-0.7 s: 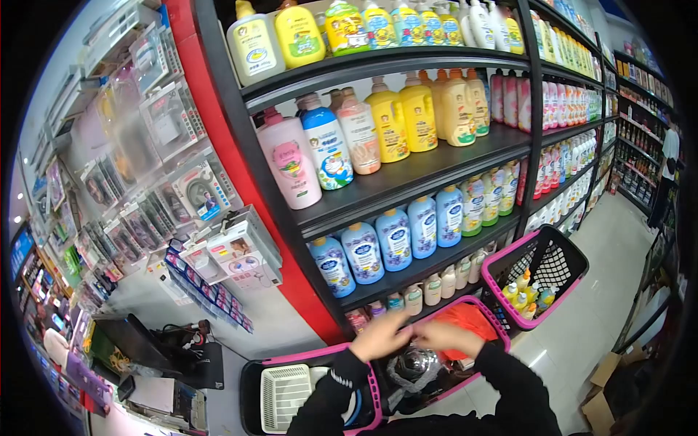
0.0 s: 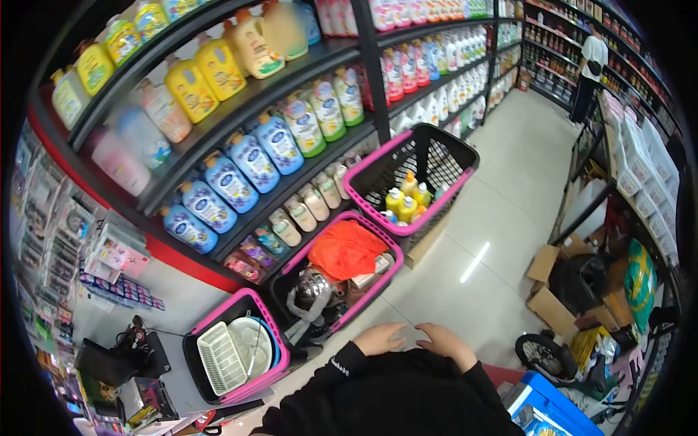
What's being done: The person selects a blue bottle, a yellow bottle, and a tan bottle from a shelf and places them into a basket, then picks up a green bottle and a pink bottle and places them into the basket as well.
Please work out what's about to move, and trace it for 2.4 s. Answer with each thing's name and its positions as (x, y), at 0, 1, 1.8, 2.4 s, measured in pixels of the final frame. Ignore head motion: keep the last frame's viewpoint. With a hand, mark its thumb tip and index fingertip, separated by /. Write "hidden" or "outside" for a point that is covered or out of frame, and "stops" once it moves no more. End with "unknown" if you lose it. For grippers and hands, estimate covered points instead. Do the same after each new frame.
left hand: (403, 341)/(406, 325) (411, 262)/(410, 254) (423, 207)/(416, 207) (408, 210)/(407, 217)
right hand: (417, 344)/(416, 327) (428, 274)/(425, 263) (440, 199)/(431, 194) (433, 184)/(425, 184)

